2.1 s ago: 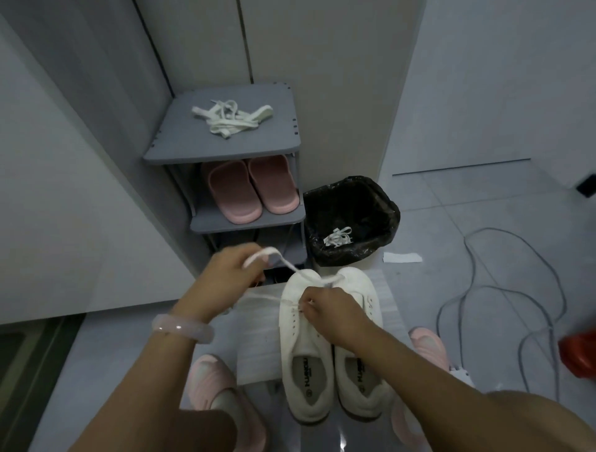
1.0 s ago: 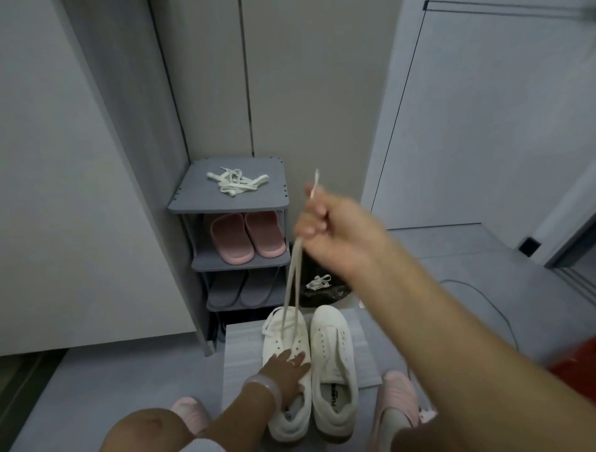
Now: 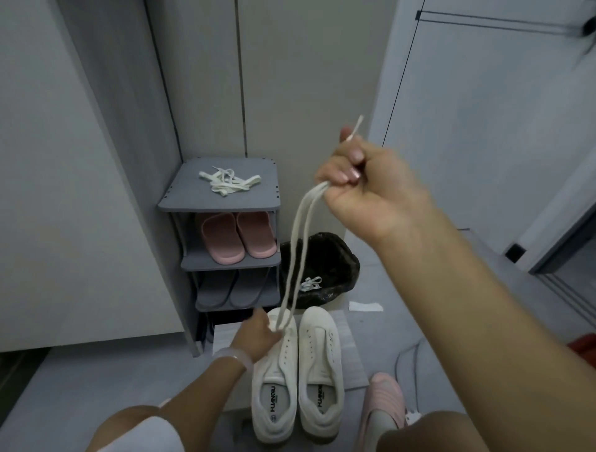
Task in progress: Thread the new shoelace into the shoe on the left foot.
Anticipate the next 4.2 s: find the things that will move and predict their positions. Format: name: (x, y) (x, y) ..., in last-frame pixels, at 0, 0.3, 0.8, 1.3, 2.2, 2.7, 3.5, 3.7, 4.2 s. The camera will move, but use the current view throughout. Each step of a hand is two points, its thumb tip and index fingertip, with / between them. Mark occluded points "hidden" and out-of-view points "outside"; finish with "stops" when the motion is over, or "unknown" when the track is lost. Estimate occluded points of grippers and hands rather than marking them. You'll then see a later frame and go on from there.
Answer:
white flat shoelace: (300, 238) (297, 309) (284, 279) (290, 285) (277, 277) (303, 284) (286, 371) (286, 373) (282, 375)
left hand: (286, 327)/(277, 318) (276, 299)/(281, 307) (306, 338)/(315, 319) (256, 281)/(259, 293) (283, 365)/(289, 342) (267, 329)/(271, 339) (266, 329)/(265, 329) stops
right hand: (339, 137)/(346, 130) (308, 255)/(294, 259) (283, 211)/(277, 196) (303, 210)/(288, 201) (273, 276)/(273, 294) (282, 294)/(290, 317) (292, 333)/(286, 323) (289, 331)/(283, 326) (270, 332)/(281, 336)

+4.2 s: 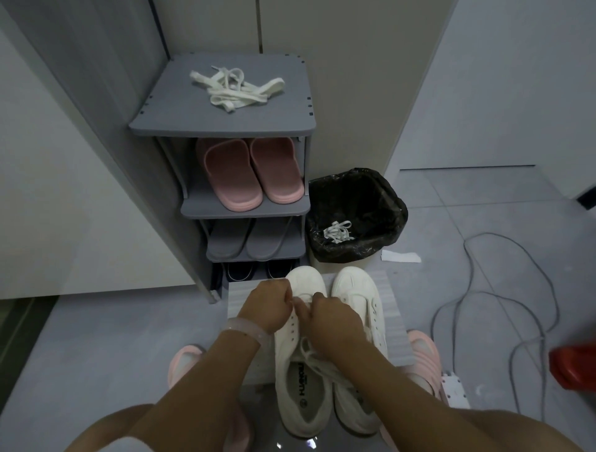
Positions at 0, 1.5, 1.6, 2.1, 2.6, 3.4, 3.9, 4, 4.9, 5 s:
white flat shoelace: (312, 354) (299, 366) (297, 341) (306, 313) (315, 301) (273, 273) (338, 236) (332, 233) (331, 261) (335, 273)
left hand: (286, 293)/(289, 302) (289, 313)/(288, 324) (295, 315)/(290, 325) (307, 297)/(300, 288) (296, 248)/(303, 263) (267, 207)/(284, 215) (347, 254)/(356, 278) (346, 246)/(353, 269) (207, 198)/(218, 203) (178, 200)/(192, 208)
right hand: (298, 302)/(310, 304) (300, 308)/(300, 301) (304, 302)/(301, 306) (297, 267)/(311, 283) (337, 230)/(332, 223) (304, 331)/(306, 336) (347, 210)/(343, 199) (347, 208)/(339, 197) (414, 165)/(402, 166) (441, 156)/(426, 158)

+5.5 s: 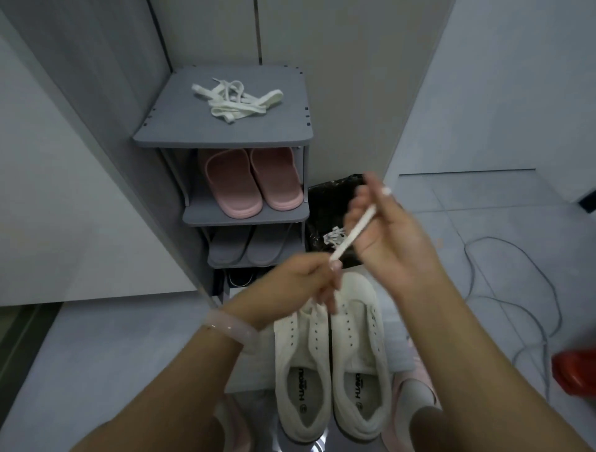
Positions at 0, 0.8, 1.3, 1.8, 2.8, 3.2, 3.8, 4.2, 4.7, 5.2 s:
white flat shoelace: (348, 240) (305, 292) (317, 294) (312, 303) (290, 301) (292, 300) (297, 310) (296, 292) (285, 314) (257, 319)
left hand: (331, 256)/(333, 278) (307, 287)/(306, 282) (310, 271)/(322, 289) (302, 312)/(311, 316) (310, 310)/(315, 311) (305, 309)/(313, 313) (279, 304)/(285, 305) (279, 269)/(284, 278) (146, 213)/(161, 236) (302, 312)/(303, 306)
right hand: (381, 186)/(375, 174) (344, 274)/(339, 270) (329, 300)/(320, 297) (327, 298)/(323, 303) (331, 304)/(327, 300) (321, 309)/(311, 287) (303, 334)/(308, 294) (303, 330)/(311, 284) (301, 332)/(314, 283) (332, 293)/(330, 287)

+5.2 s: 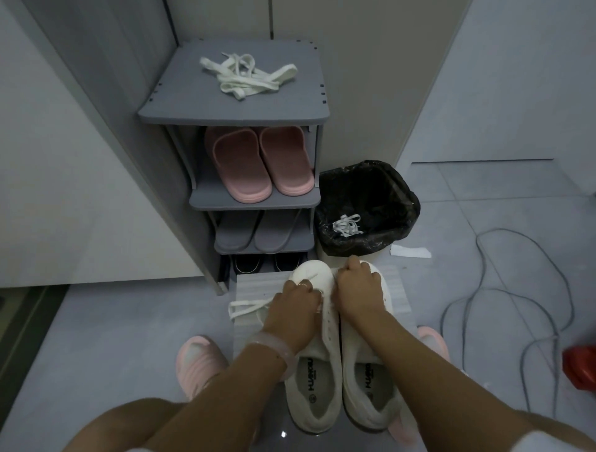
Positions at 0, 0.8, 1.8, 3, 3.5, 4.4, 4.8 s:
white flat shoelace: (265, 306) (309, 291) (319, 301) (315, 307) stops
left hand: (312, 300)/(313, 295) (305, 302)/(297, 298) (312, 300)/(315, 291) (315, 310)/(313, 303) (309, 302)/(307, 303) (303, 301)/(296, 301) (305, 305)/(300, 306)
right hand: (342, 282)/(340, 275) (312, 318)/(308, 269) (313, 321)/(328, 263) (323, 304)/(318, 293) (335, 293)/(332, 289) (340, 332)/(337, 312) (329, 303)/(318, 292)

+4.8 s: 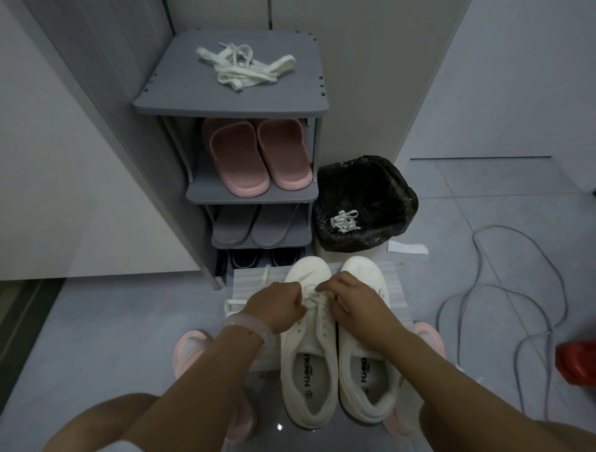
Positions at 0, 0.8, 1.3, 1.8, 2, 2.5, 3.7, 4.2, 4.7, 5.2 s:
white flat shoelace: (311, 298) (319, 289) (342, 287) (320, 296) (294, 273) (286, 271) (302, 289) stops
left hand: (303, 300)/(297, 301) (326, 258)/(318, 271) (287, 313)/(285, 313) (277, 264)/(274, 272) (297, 244)/(301, 261) (292, 252)/(289, 273) (297, 278)/(298, 285) (283, 289)/(291, 287) (286, 285)/(294, 282) (292, 287)/(292, 287)
right hand: (326, 297)/(315, 287) (306, 293)/(305, 294) (404, 201)/(392, 210) (335, 283)/(339, 289) (277, 311)/(273, 301) (301, 267)/(291, 282) (308, 275)/(306, 267) (315, 296)/(301, 289) stops

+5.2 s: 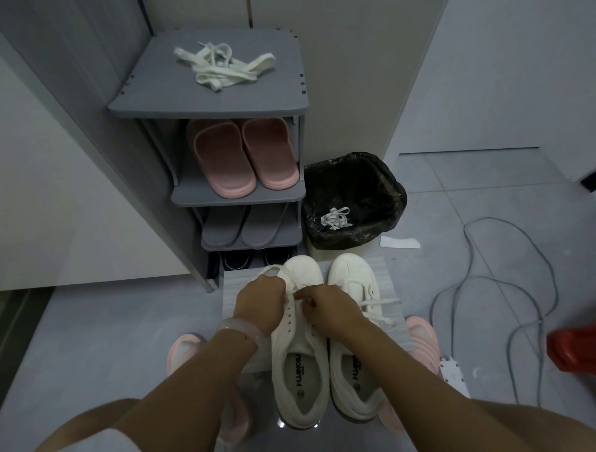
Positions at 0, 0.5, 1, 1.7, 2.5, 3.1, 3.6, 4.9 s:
white flat shoelace: (293, 291) (294, 292) (298, 299) (299, 292) (295, 291) (299, 293) (303, 294) (304, 298)
left hand: (281, 287)/(281, 287) (277, 287)/(280, 288) (296, 304)/(288, 305) (289, 304)/(273, 321) (282, 305)/(272, 325) (282, 305)/(275, 328) (283, 304)/(276, 328) (285, 290)/(290, 290)
right hand: (306, 296)/(291, 288) (303, 302)/(288, 293) (302, 304)/(288, 294) (325, 268)/(317, 274) (338, 289)/(329, 284) (337, 294)/(325, 285) (325, 280)/(319, 270) (322, 293)/(313, 281)

